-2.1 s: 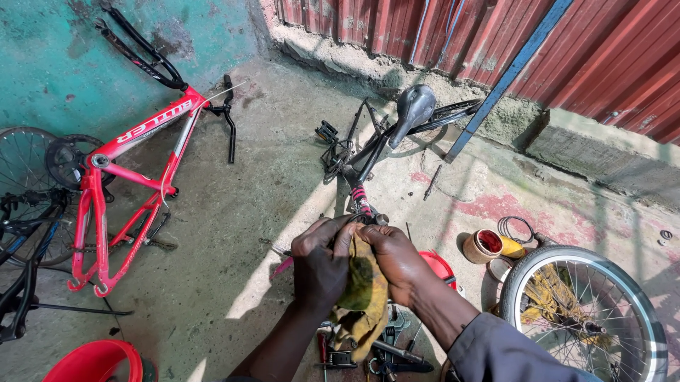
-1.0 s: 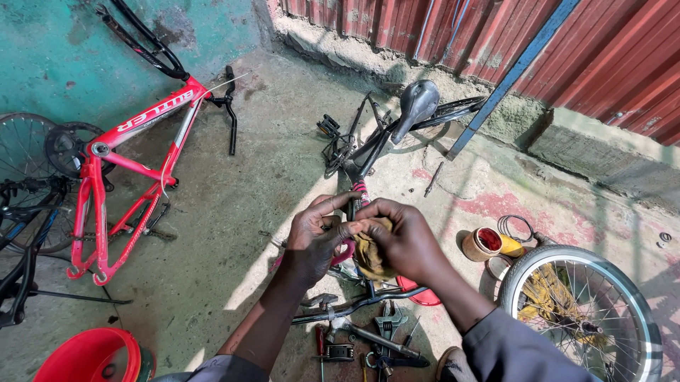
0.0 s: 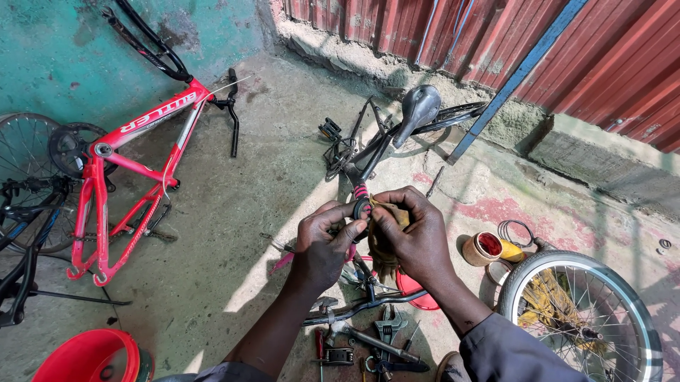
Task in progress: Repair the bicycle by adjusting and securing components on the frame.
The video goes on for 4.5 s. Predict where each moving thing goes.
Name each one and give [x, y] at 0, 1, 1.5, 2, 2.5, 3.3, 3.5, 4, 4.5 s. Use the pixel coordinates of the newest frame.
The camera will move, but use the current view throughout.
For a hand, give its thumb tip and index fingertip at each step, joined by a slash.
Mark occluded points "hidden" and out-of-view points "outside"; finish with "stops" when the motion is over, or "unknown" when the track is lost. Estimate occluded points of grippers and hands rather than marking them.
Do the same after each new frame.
dirty yellow rag: [387, 242] [380, 246] [395, 226] [365, 271] [368, 231] [374, 247] [373, 246] [357, 266] [381, 243]
metal headset ring: [362, 210] [366, 226] [368, 225] [367, 228] [348, 211] [358, 218] [353, 214] [350, 209] [356, 207]
left hand: [366, 221]/[368, 213] [363, 232]/[367, 227] [365, 233]/[371, 229] [361, 235]/[368, 231] [342, 216]/[352, 214] [349, 216]/[362, 223] [344, 210]/[358, 217] [341, 207]/[356, 212] [350, 212]/[362, 210]
right hand: [374, 210]/[377, 202] [376, 213]/[374, 206] [392, 202]/[393, 193] [376, 215]/[374, 212] [399, 204]/[395, 198] [388, 208]/[379, 209] [377, 224]/[373, 220] [360, 221]/[363, 211] [367, 213]/[369, 204]

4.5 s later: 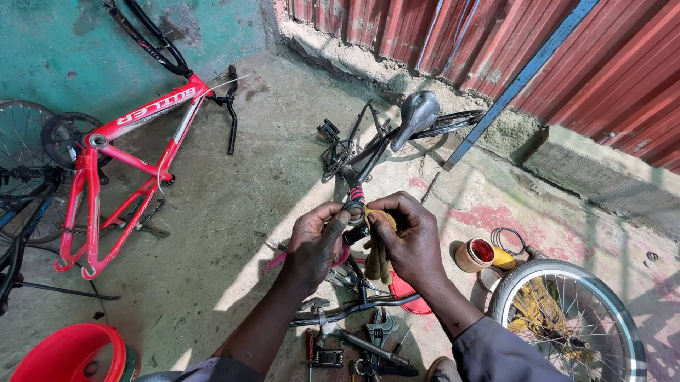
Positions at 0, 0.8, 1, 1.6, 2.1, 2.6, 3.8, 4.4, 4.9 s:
dirty yellow rag: [377, 246] [362, 258] [365, 262] [364, 269] [365, 265] [368, 266] [393, 279] [355, 316] [355, 316]
metal headset ring: [354, 210] [358, 218] [357, 223] [361, 218] [364, 214] [364, 223] [366, 238] hidden hidden
left hand: [347, 215]/[359, 213] [362, 222]/[363, 216] [358, 226]/[363, 222] [353, 246]/[349, 252] [364, 221]/[366, 209] [361, 227]/[367, 211] [360, 238]/[365, 228] [302, 263]/[310, 261] [76, 319]/[84, 327]
right hand: [365, 216]/[367, 207] [367, 216]/[368, 210] [361, 226]/[362, 219] [361, 241]/[352, 239] [375, 214]/[379, 207] [372, 217]/[370, 214] [374, 238]/[376, 242] [331, 254]/[318, 265] [148, 317]/[150, 319]

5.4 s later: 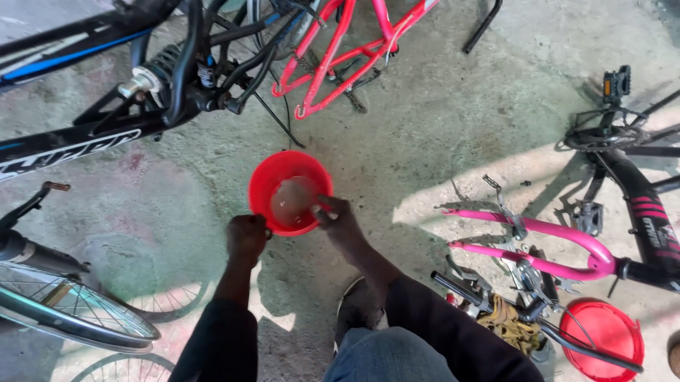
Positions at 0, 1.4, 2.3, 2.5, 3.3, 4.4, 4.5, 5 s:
metal headset ring: hidden hidden hidden hidden [331, 242] outside outside outside
red plastic bucket: [290, 193] [402, 200] stops
yellow toothbrush: hidden hidden hidden [402, 192] [411, 214] outside outside outside
left hand: [260, 217]/[265, 230] [461, 334]/[452, 336] [400, 230]/[402, 251] [373, 216]/[381, 233] [333, 242]/[337, 217] outside outside outside
right hand: [316, 206]/[319, 199] [473, 376]/outside [432, 196]/[426, 205] [434, 177]/[430, 187] [426, 231]/[420, 221] outside outside outside

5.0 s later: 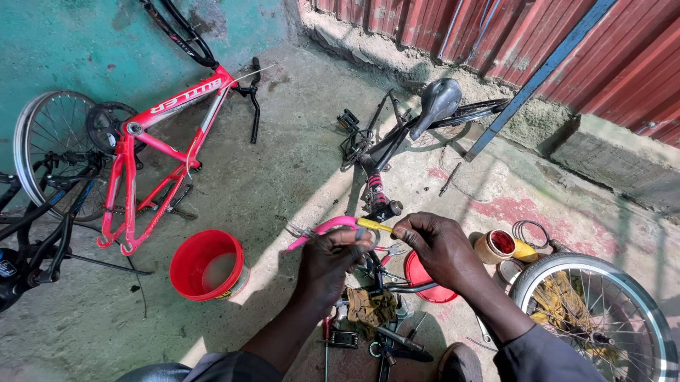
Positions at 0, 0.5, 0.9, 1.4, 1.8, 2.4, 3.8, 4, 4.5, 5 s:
metal headset ring: [364, 238] [356, 243] [358, 243] [344, 227] [340, 227] [336, 216] [343, 226] [348, 232] [352, 237] [365, 245]
yellow toothbrush: [378, 226] [369, 234] [374, 234] [366, 230] [362, 231] [357, 233] [361, 221] [362, 221] [370, 223] [377, 217]
left hand: [370, 242]/[371, 233] [365, 245]/[362, 236] [366, 247]/[363, 236] [348, 232]/[343, 234] [345, 231]/[341, 232] [341, 222]/[336, 221] [347, 226]/[345, 223] [349, 227]/[346, 225] [352, 238]/[348, 239] [367, 247]/[367, 241]
right hand: [399, 230]/[399, 240] [390, 229]/[390, 237] [394, 232]/[395, 239] [386, 240]/[384, 255] [374, 244]/[370, 267] [370, 251]/[364, 267] [378, 234]/[377, 254] [377, 235]/[377, 255] [387, 228]/[391, 239] [367, 243]/[375, 241]

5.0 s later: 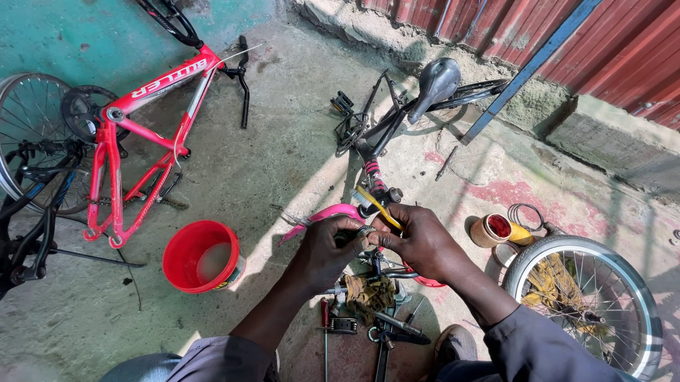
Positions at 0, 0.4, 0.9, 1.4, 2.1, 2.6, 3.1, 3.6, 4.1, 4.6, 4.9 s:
metal headset ring: [367, 237] [359, 213] [346, 206] [357, 219] [342, 206] [339, 205] [334, 205] [332, 201] [339, 205] [338, 210] [341, 216]
yellow toothbrush: [378, 208] [395, 203] [374, 205] [375, 208] [371, 214] [358, 217] [370, 198] [377, 225] [378, 228] [412, 201] [411, 203]
left hand: [369, 239]/[369, 233] [366, 220]/[366, 220] [350, 212]/[352, 211] [355, 226]/[354, 229] [347, 212]/[347, 216] [339, 212]/[340, 218] [331, 209]/[336, 214] [328, 201]/[338, 201] [332, 207]/[340, 209] [351, 209]/[351, 213] [359, 217]/[357, 223]
right hand: [369, 235]/[376, 233] [366, 218]/[367, 218] [393, 203]/[391, 213] [387, 208]/[393, 219] [385, 212]/[394, 227] [371, 216]/[379, 235] [383, 201]/[390, 221] [350, 237]/[350, 239] [352, 241]/[355, 243] [372, 214]/[370, 221] [373, 216]/[373, 221]

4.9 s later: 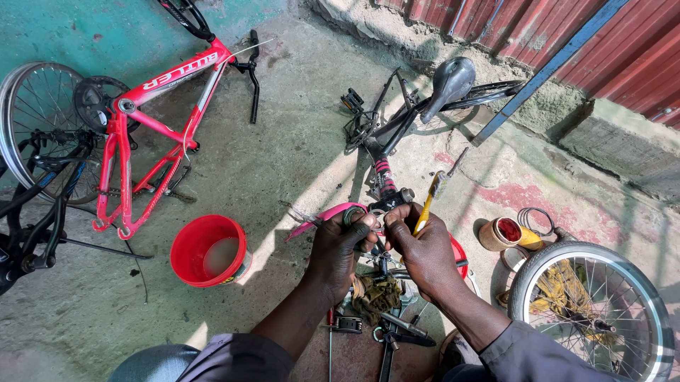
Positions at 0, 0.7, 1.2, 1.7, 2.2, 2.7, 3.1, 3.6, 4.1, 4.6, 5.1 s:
metal headset ring: [354, 216] [354, 216] [343, 214] [340, 212] [346, 215] [344, 214] [343, 214] [341, 213] [342, 212] [340, 203] [341, 202]
yellow toothbrush: [427, 206] [404, 210] [443, 183] [449, 187] [442, 171] [462, 171] [443, 186] [430, 200] [433, 193] [392, 192] [407, 181]
thin silver washer: [379, 223] [386, 214] hidden hidden hidden hidden hidden hidden [407, 193] hidden hidden
dark bearing ring: [359, 244] [364, 248] [350, 239] hidden hidden hidden hidden hidden hidden [360, 197] [366, 191]
left hand: [372, 218]/[370, 224] [374, 218]/[371, 226] [350, 207]/[355, 223] [351, 209]/[351, 222] [360, 211]/[356, 228] [345, 199]/[352, 227] [341, 200]/[348, 226] [349, 205]/[353, 228] [355, 206]/[360, 228] [362, 187]/[369, 204] [365, 204]/[371, 203]
right hand: [387, 218]/[387, 222] [372, 229]/[374, 234] [416, 201]/[418, 198] [445, 189]/[430, 192] [435, 166]/[426, 176] [461, 166]/[445, 175] [433, 187]/[421, 190] [419, 202]/[413, 201] [416, 193]/[415, 196] [374, 209]/[382, 207] [420, 184]/[398, 201]

